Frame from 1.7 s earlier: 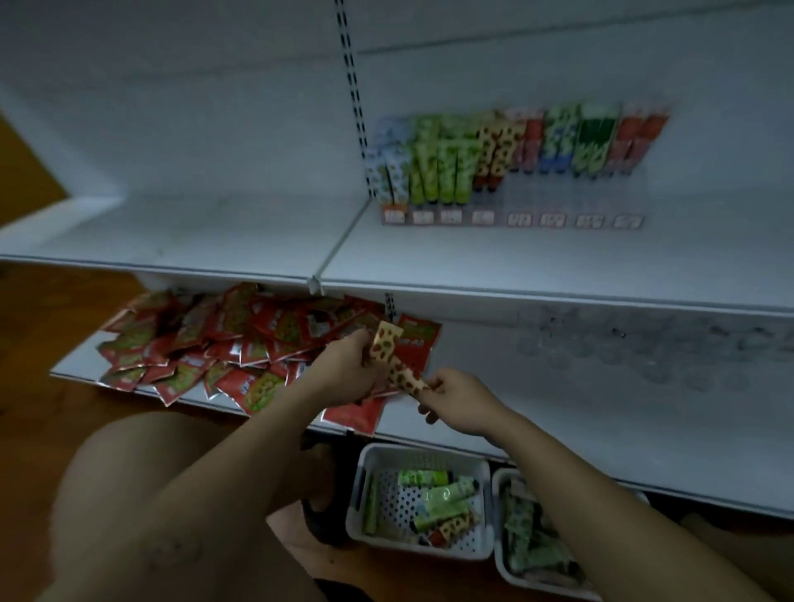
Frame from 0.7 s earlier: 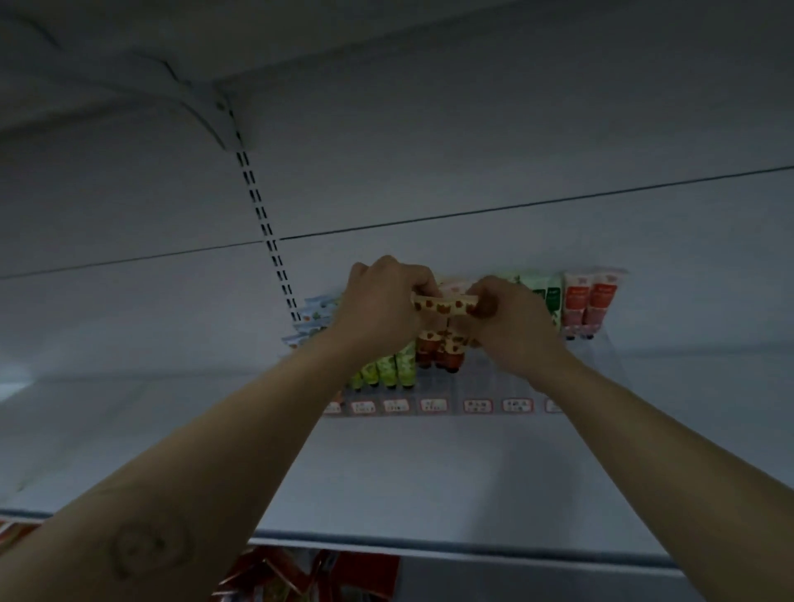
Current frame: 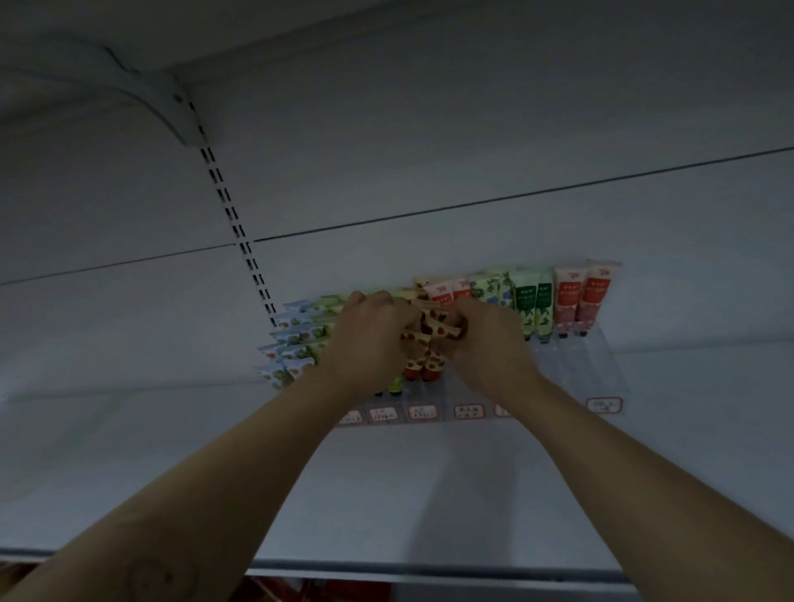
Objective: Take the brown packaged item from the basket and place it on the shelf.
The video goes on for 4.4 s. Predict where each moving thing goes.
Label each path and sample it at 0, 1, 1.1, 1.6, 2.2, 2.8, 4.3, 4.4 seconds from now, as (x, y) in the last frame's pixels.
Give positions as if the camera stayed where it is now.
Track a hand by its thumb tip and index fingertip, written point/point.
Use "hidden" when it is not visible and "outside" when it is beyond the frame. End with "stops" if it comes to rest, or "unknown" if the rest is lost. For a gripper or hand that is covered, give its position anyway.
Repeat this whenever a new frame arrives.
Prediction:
left hand: (423, 344)/(413, 337) (424, 342)/(415, 319) (427, 339)/(422, 309) (412, 322)/(403, 309) (414, 348)/(410, 314) (381, 534)/(367, 479) outside outside
right hand: (436, 342)/(451, 339) (432, 329)/(423, 320) (432, 329)/(425, 324) (417, 333)/(423, 319) (441, 339)/(430, 327) (373, 514)/(374, 417) outside outside

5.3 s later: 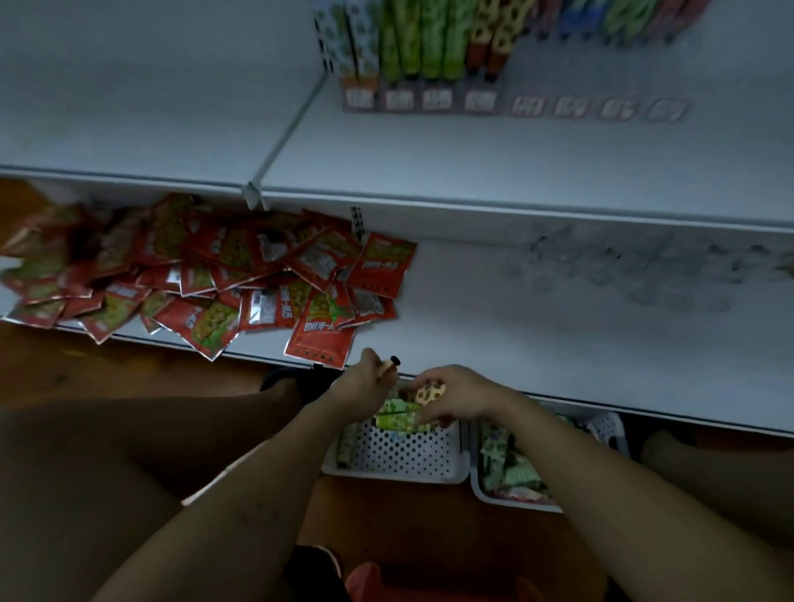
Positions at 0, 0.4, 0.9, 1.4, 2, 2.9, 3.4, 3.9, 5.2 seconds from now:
brown-spotted cream tube: (386, 367) (354, 343) (407, 114) outside (482, 22) (478, 34) (483, 27) (474, 39) (474, 39)
brown-spotted cream tube: (429, 395) (429, 329) (503, 123) outside (514, 35) (501, 47) stops
left hand: (398, 371)/(381, 372) (378, 288)/(377, 304) (419, 130)/(400, 79) outside (486, 13)/outside (473, 31)/outside (479, 19)/outside (457, 192)/(451, 141) (379, 421)/(381, 390)
right hand: (411, 414)/(404, 389) (418, 317)/(436, 341) (500, 86)/(503, 82) outside (524, 14)/outside (502, 11)/outside (518, 8)/outside (469, 195)/(488, 98) (425, 434)/(412, 412)

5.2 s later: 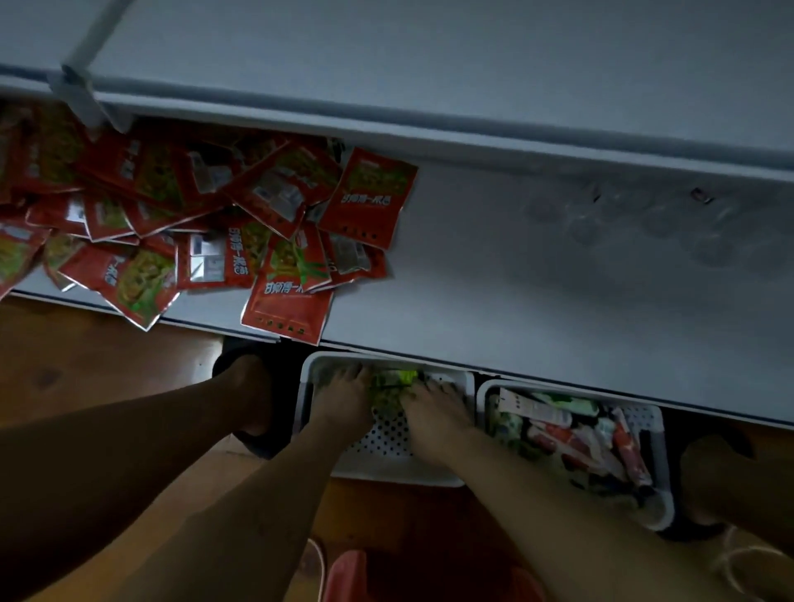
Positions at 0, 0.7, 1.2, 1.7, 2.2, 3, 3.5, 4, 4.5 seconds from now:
green patterned tube: (393, 377) (388, 390) (374, 389) (359, 381) (348, 308) hidden outside outside hidden
yellow-green patterned tube: (390, 400) (390, 400) (390, 400) (405, 429) (428, 391) hidden outside hidden hidden
left hand: (365, 404)/(368, 363) (357, 410)/(356, 377) (357, 401)/(355, 394) (350, 367)/(341, 372) (347, 260)/(322, 277) unknown
right hand: (420, 425)/(406, 393) (423, 416)/(410, 380) (421, 429)/(405, 411) (404, 388)/(430, 405) (435, 293)/(457, 305) unknown

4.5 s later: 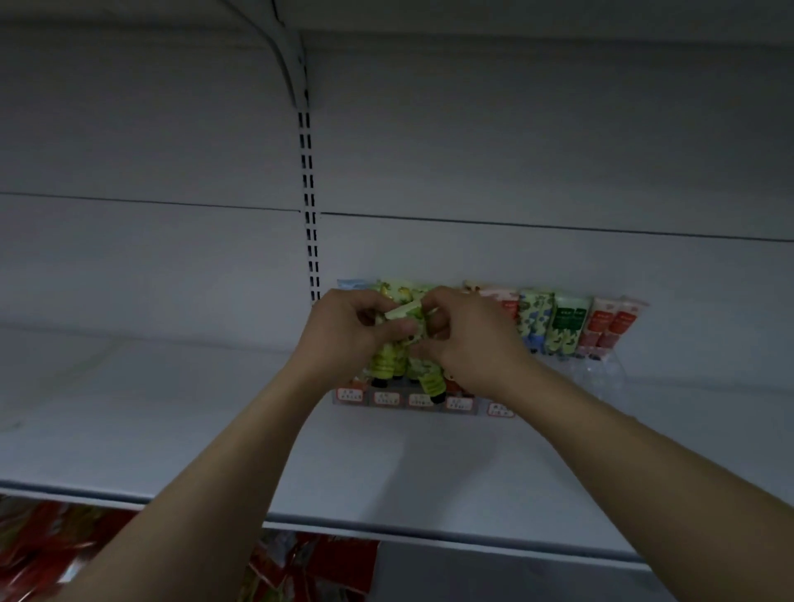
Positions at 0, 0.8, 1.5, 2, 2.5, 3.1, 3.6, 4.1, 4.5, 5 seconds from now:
green patterned tube: (421, 353) (434, 355) (433, 362) (437, 361) (437, 361) (428, 365) stops
left hand: (417, 322)/(404, 316) (393, 351)/(388, 335) (391, 350)/(382, 332) (395, 349)/(372, 337) (394, 350)/(375, 334) (393, 340)/(379, 323) (388, 347)/(376, 341) (404, 333)/(383, 323) (391, 336)/(383, 318) (383, 344)/(380, 320)
right hand: (402, 349)/(413, 310) (428, 346)/(438, 332) (429, 337)/(426, 328) (434, 340)/(441, 326) (436, 343)/(439, 330) (433, 341)/(427, 325) (433, 344)/(427, 333) (463, 356)/(467, 330) (458, 334)/(460, 325) (457, 326)/(450, 330)

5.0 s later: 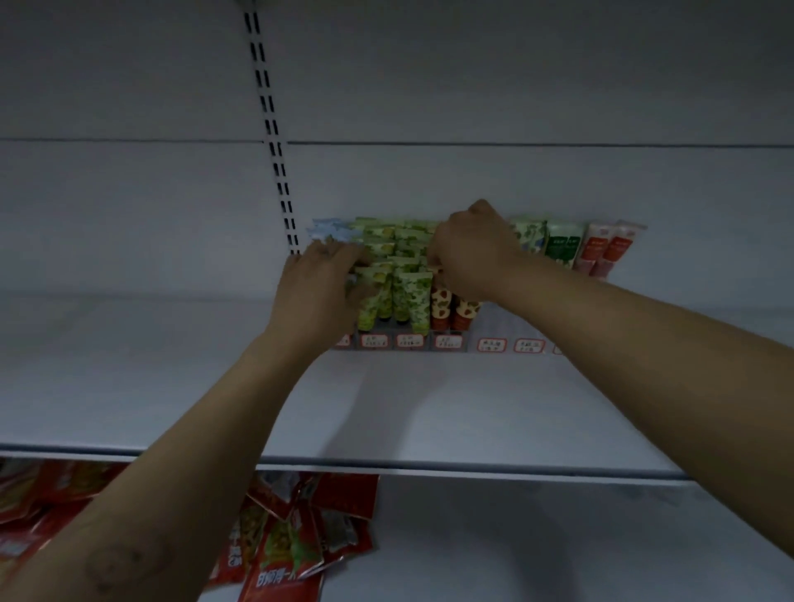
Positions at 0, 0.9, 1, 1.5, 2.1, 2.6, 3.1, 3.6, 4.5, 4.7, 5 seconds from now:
yellow-green patterned tube: hidden outside outside outside outside outside (442, 530) (458, 378) (376, 238) (362, 240) (377, 285)
green patterned tube: hidden outside outside outside outside outside (410, 547) (416, 373) (429, 233) (424, 247) (414, 288)
left hand: (364, 283)/(360, 257) outside/(394, 586) outside outside outside outside (382, 529)/(387, 526) (387, 364)/(393, 368) (399, 224)/(384, 210) (369, 217)/(349, 215) (394, 271)/(378, 261)
right hand: (443, 259)/(437, 264) outside outside outside outside outside (431, 506)/(443, 524) (452, 373)/(447, 358) (419, 212)/(416, 157) (411, 235)/(412, 198) (398, 276)/(405, 260)

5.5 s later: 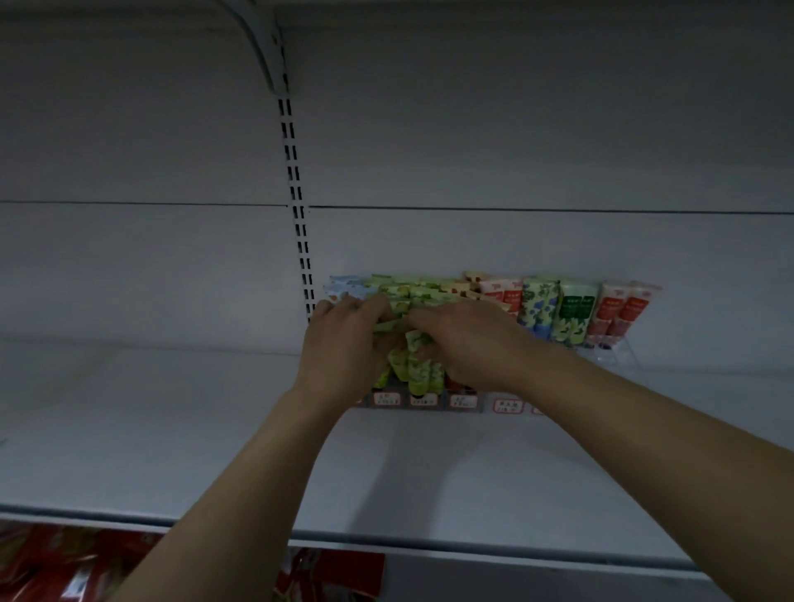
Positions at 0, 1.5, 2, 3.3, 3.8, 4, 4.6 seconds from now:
yellow-green patterned tube: (382, 375) (382, 375) (382, 375) (375, 361) (374, 357) (373, 360) hidden
yellow-green patterned tube: (396, 350) (396, 346) (395, 352) (398, 336) (396, 344) (392, 349) (372, 361)
left hand: (392, 339)/(384, 324) (402, 324)/(391, 318) (402, 330)/(394, 316) (385, 330)/(378, 335) (375, 328)/(367, 338) (377, 328)/(371, 335) (374, 328)/(369, 331)
right hand: (418, 342)/(402, 322) (408, 332)/(405, 310) (413, 333)/(423, 325) (419, 323)/(431, 312) (414, 330)/(426, 322) (410, 328)/(415, 328) (388, 368)/(406, 350)

